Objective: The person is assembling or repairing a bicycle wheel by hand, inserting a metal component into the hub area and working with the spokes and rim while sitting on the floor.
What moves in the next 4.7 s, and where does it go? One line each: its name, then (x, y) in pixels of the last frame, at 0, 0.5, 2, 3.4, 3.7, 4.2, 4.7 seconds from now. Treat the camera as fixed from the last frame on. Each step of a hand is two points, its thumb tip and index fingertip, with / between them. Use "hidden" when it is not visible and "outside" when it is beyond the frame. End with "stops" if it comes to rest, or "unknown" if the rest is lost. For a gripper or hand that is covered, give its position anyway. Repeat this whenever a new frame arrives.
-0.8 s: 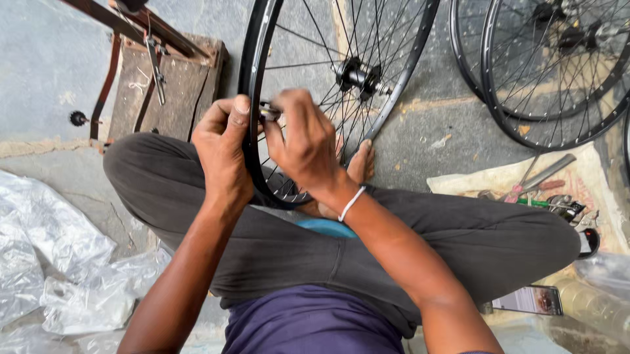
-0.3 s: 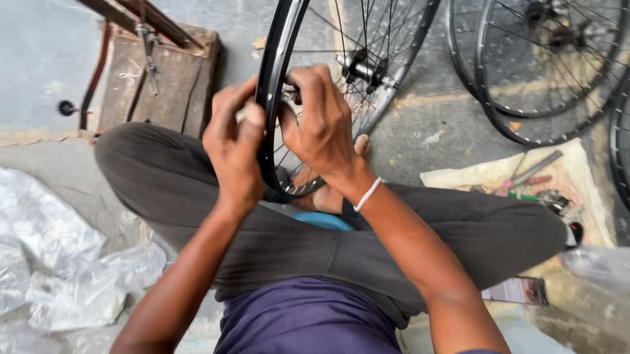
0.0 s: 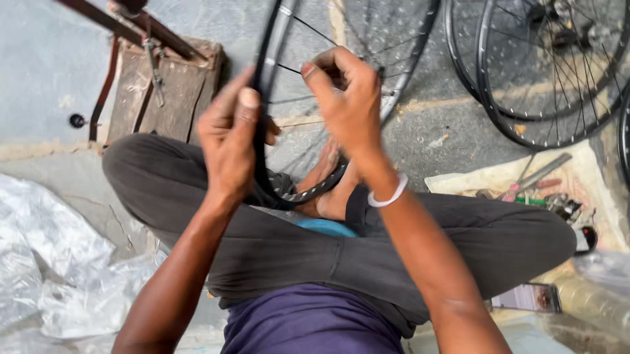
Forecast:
black spoked bicycle wheel: (352, 69) (354, 73) (338, 67) (349, 76) (350, 74) (348, 80) (350, 73)
small round metal spoke wrench: (274, 97) (255, 96) (284, 67) (270, 85) (287, 52) (249, 83) (257, 74)
left hand: (255, 99)/(257, 72) (225, 85)/(236, 98) (228, 72)/(232, 45) (242, 81)/(259, 76) (242, 84)/(255, 61) (222, 72)/(234, 82) (233, 59)/(245, 74)
right hand: (310, 68)/(312, 71) (262, 115)/(254, 76) (286, 86)/(291, 70) (277, 88)/(273, 74) (293, 61)/(295, 58) (256, 115)/(242, 73) (257, 91)/(267, 76)

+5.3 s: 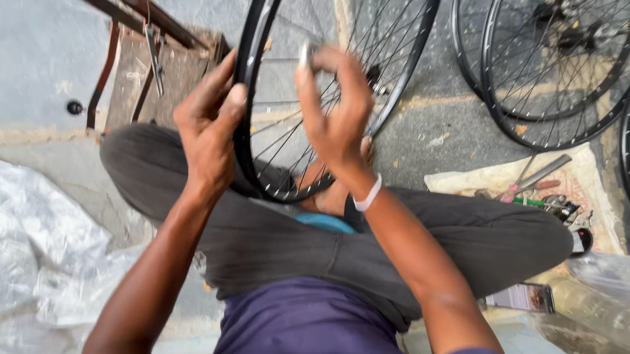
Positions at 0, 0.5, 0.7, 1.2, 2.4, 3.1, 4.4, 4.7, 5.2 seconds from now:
black spoked bicycle wheel: (352, 75) (344, 83) (344, 80) (345, 75) (354, 81) (360, 83) (363, 90) (363, 89) (359, 85)
small round metal spoke wrench: (306, 56) (256, 105) (256, 106) (249, 100) (272, 96) (273, 99) (269, 100) (272, 96) (267, 88)
left hand: (239, 89)/(231, 56) (224, 91)/(237, 111) (225, 93)/(238, 108) (226, 88)/(237, 104) (241, 88)/(253, 98) (249, 91)/(264, 92) (242, 83)/(252, 92) (247, 79)/(262, 82) (247, 74)/(258, 79)
right hand: (301, 87)/(306, 80) (264, 123)/(245, 101) (259, 119)/(253, 87) (260, 96)/(256, 87) (267, 111)/(271, 76) (273, 113)/(285, 92) (267, 111)/(273, 92) (272, 110)/(281, 90) (265, 100)/(277, 75)

